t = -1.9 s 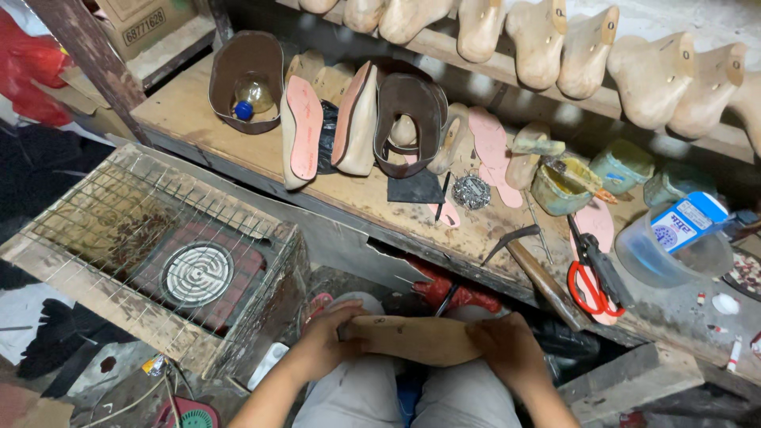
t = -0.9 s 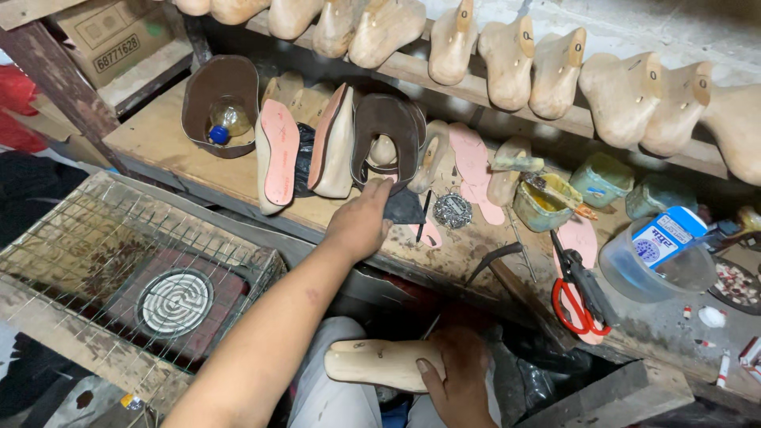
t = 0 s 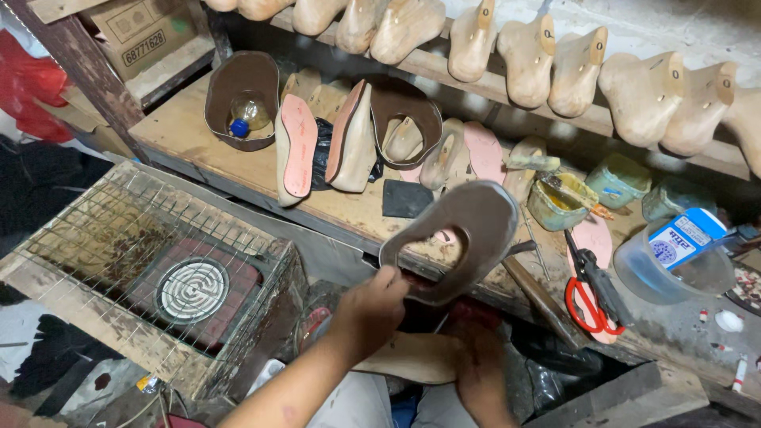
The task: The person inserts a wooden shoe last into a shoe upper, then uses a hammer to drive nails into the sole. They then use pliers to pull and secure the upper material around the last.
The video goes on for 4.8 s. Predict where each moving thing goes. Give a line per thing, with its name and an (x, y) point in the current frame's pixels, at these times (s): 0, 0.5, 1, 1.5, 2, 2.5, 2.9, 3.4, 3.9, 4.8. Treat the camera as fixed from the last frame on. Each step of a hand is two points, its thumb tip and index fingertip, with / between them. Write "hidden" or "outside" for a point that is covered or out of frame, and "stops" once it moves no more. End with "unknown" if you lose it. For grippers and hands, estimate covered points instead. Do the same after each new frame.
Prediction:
wooden shoe last with pink insole: (410, 357) (379, 386) stops
brown leather shoe upper: (454, 241) (469, 351) (430, 323) (411, 336) (394, 360) (389, 347) (390, 343) (397, 324) (398, 325) (400, 372)
left hand: (394, 302)/(401, 292) (387, 426)/(403, 409) (322, 376)/(347, 351) (322, 382)/(329, 357) (317, 388)/(293, 382) (320, 373)/(291, 366) (322, 369)/(291, 360) (329, 372)/(306, 349) (324, 367)/(321, 344) (307, 394)/(320, 377)
right hand: (457, 349)/(461, 330) (570, 345)/(516, 320) (515, 325)/(512, 321) (501, 355)/(477, 342) (477, 383)/(480, 377) (472, 367)/(476, 364) (475, 363)/(476, 360) (476, 338)/(479, 306) (449, 331)/(447, 299) (478, 380)/(468, 369)

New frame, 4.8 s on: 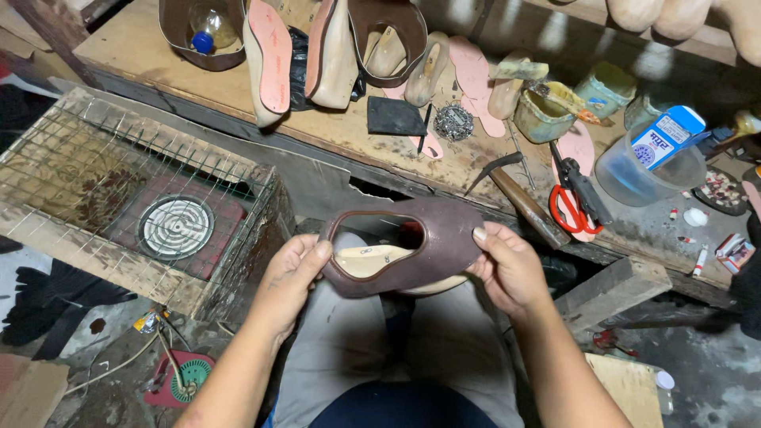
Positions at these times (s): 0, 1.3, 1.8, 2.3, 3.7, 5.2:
wooden shoe last with pink insole: (386, 258) (404, 253) (403, 252) (410, 234) (404, 224) (368, 224)
brown leather shoe upper: (407, 246) (412, 258) (414, 253) (417, 236) (413, 229) (379, 214)
left hand: (328, 246)/(336, 240) (349, 240)/(351, 258) (339, 242)/(346, 247) (337, 217)/(347, 222) (324, 211)/(323, 208) (401, 271)/(364, 222)
right hand: (482, 231)/(473, 225) (476, 252)/(480, 262) (483, 249)/(484, 257) (492, 232)/(492, 236) (486, 229)/(485, 233) (406, 191)/(412, 193)

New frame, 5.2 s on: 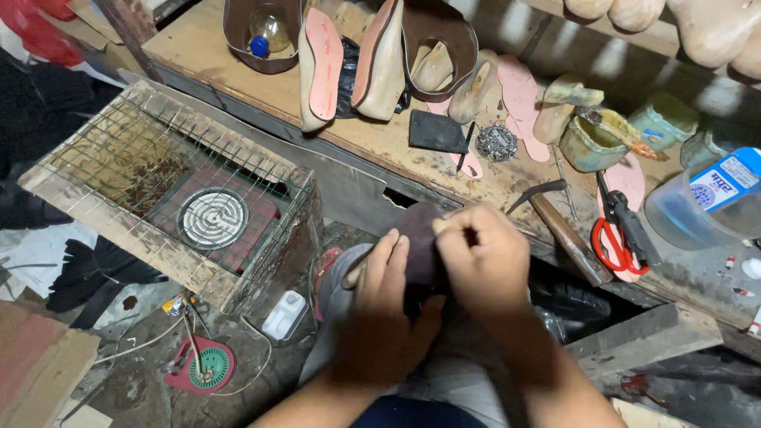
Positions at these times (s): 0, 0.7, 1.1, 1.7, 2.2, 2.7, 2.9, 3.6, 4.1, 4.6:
wooden shoe last with pink insole: (402, 256) (363, 247) (370, 238) (380, 223) (375, 220) (402, 215) (412, 224) (396, 255) (392, 215) (375, 216)
brown leather shoe upper: (413, 244) (365, 245) (372, 237) (383, 222) (378, 220) (406, 215) (413, 220) (426, 267) (391, 212) (375, 212)
grey-handled pincer pliers: (629, 227) (629, 227) (629, 227) (629, 227) (626, 210) (531, 230) (467, 253) (475, 270) (423, 211) (404, 179)
left hand: (429, 305)/(397, 250) (369, 226)/(367, 204) (383, 219)/(378, 200) (388, 208)/(390, 183) (382, 200)/(380, 180) (414, 206)/(406, 165) (430, 225)/(422, 188) (439, 265)/(445, 231) (402, 215)/(395, 175) (364, 193)/(370, 151)
right hand: (444, 224)/(450, 227) (416, 198)/(413, 183) (385, 189)/(378, 179) (426, 183)/(422, 152) (620, 218)/(653, 209) (531, 244)/(496, 234) (466, 280)/(448, 278) (483, 310)/(486, 276) (424, 246)/(445, 229) (416, 208)/(432, 191)

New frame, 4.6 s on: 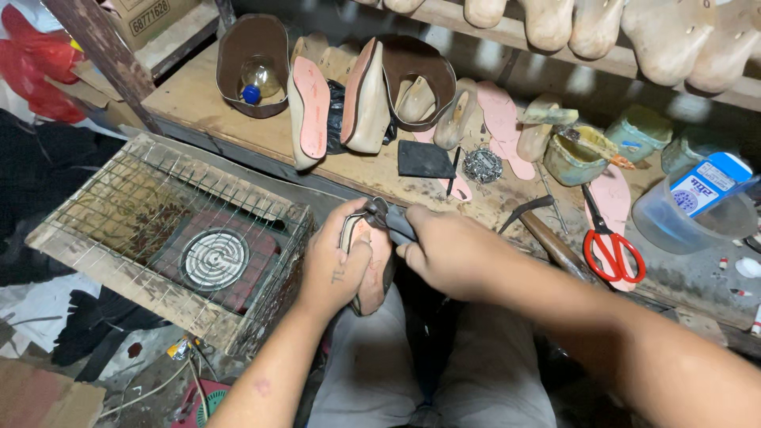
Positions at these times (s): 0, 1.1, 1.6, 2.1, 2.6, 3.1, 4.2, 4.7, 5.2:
wooden shoe last with pink insole: (370, 262) (341, 257) (330, 264) (330, 257) (350, 247) (358, 234) (434, 297) (440, 286) (423, 348)
brown leather shoe upper: (370, 257) (341, 254) (330, 263) (329, 254) (349, 245) (357, 231) (437, 303) (454, 284) (420, 328)
grey-handled pincer pliers: (395, 224) (353, 235) (337, 258) (349, 274) (466, 197) (468, 211) stops
wooden-handled hammer: (548, 239) (548, 239) (548, 239) (548, 239) (548, 239) (560, 242) (549, 272) (573, 240) (581, 264)
left hand: (358, 240)/(361, 200) (319, 220)/(326, 198) (309, 230)/(320, 216) (311, 230)/(311, 216) (328, 223)/(328, 195) (365, 236)/(347, 199) (461, 288)/(458, 260) (451, 309)/(446, 265) (410, 323)/(403, 291)
right hand: (409, 250)/(423, 232) (363, 271)/(377, 260) (356, 285)/(363, 278) (354, 287)/(361, 275) (469, 216)/(481, 186) (511, 220)/(522, 199) (547, 269)/(553, 258) (565, 242)/(576, 225) (449, 296)/(433, 297)

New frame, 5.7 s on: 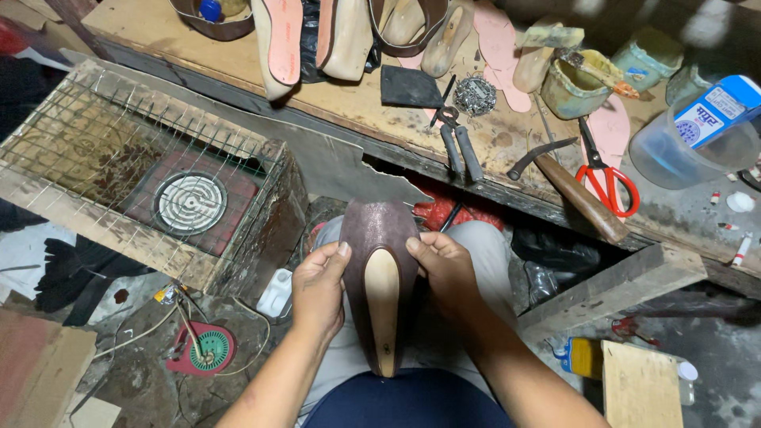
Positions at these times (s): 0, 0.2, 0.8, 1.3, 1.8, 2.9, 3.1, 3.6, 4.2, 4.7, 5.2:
wooden shoe last with pink insole: (382, 292) (385, 297) (388, 309) (401, 314) (391, 233) (381, 266) (384, 268) (398, 244) (411, 238) (428, 220) (386, 257)
brown leather shoe upper: (380, 276) (384, 282) (389, 294) (400, 295) (394, 234) (389, 275) (390, 272) (402, 245) (408, 235) (430, 217) (384, 249)
grey-handled pincer pliers: (458, 144) (458, 144) (458, 144) (458, 144) (449, 136) (447, 279) (444, 272) (434, 259) (452, 259) (492, 239) (403, 270)
left hand: (344, 249)/(353, 243) (344, 256)/(355, 252) (362, 258)/(385, 254) (375, 256)/(425, 259) (434, 250)/(431, 202) (422, 284)/(429, 264) (418, 280)/(423, 259) (412, 252)/(420, 223) (425, 236)/(422, 222) (443, 212)/(426, 168) (347, 273)/(344, 232)
right hand: (413, 241)/(406, 241) (425, 249)/(415, 250) (417, 258)/(394, 248) (435, 265)/(412, 244) (450, 159)/(473, 123) (444, 305)/(462, 290) (441, 295)/(456, 283) (441, 278)/(450, 269) (464, 274)/(472, 265) (468, 256)/(486, 233) (393, 292)/(394, 280)

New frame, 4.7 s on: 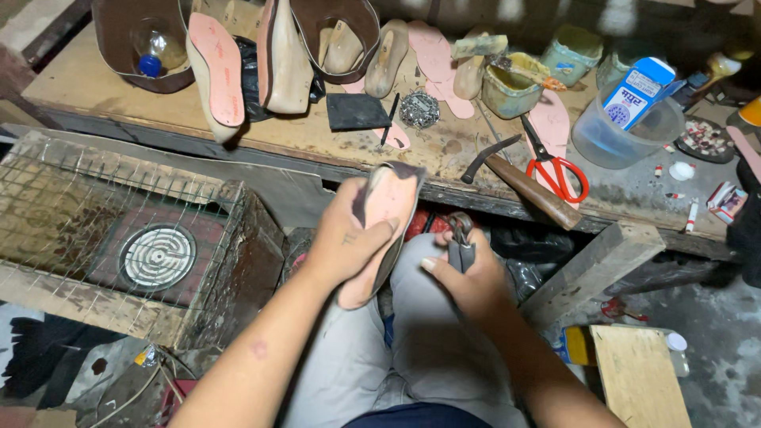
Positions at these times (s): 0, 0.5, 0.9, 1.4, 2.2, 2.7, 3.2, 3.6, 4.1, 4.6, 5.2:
wooden shoe last with pink insole: (380, 235) (345, 280) (351, 279) (349, 279) (352, 284) (353, 281) (344, 276) (307, 264) (309, 268) (298, 262) (297, 265)
brown leather shoe upper: (382, 233) (342, 272) (352, 276) (354, 283) (350, 276) (352, 271) (339, 268) (294, 248) (294, 255) (285, 254) (283, 252)
grey-handled pincer pliers: (460, 244) (363, 295) (348, 321) (354, 341) (347, 316) (340, 318) (345, 318) (359, 221) (354, 230) (323, 303) (333, 296)
left hand: (393, 225)/(371, 185) (307, 303)/(299, 262) (327, 313)/(322, 272) (327, 325)/(324, 285) (325, 311)/(326, 277) (329, 293)/(325, 270) (315, 305)/(310, 256) (298, 263)/(283, 218) (306, 263)/(293, 232) (303, 257)/(296, 227) (293, 260)/(293, 232)
right hand: (428, 265)/(444, 239) (359, 315)/(360, 302) (346, 343)/(348, 343) (362, 358)/(359, 357) (360, 332)/(369, 318) (353, 334)/(362, 320) (352, 333)/(356, 309) (334, 251)/(343, 213) (332, 254)/(339, 216) (332, 320)/(308, 316) (330, 310)/(327, 311)

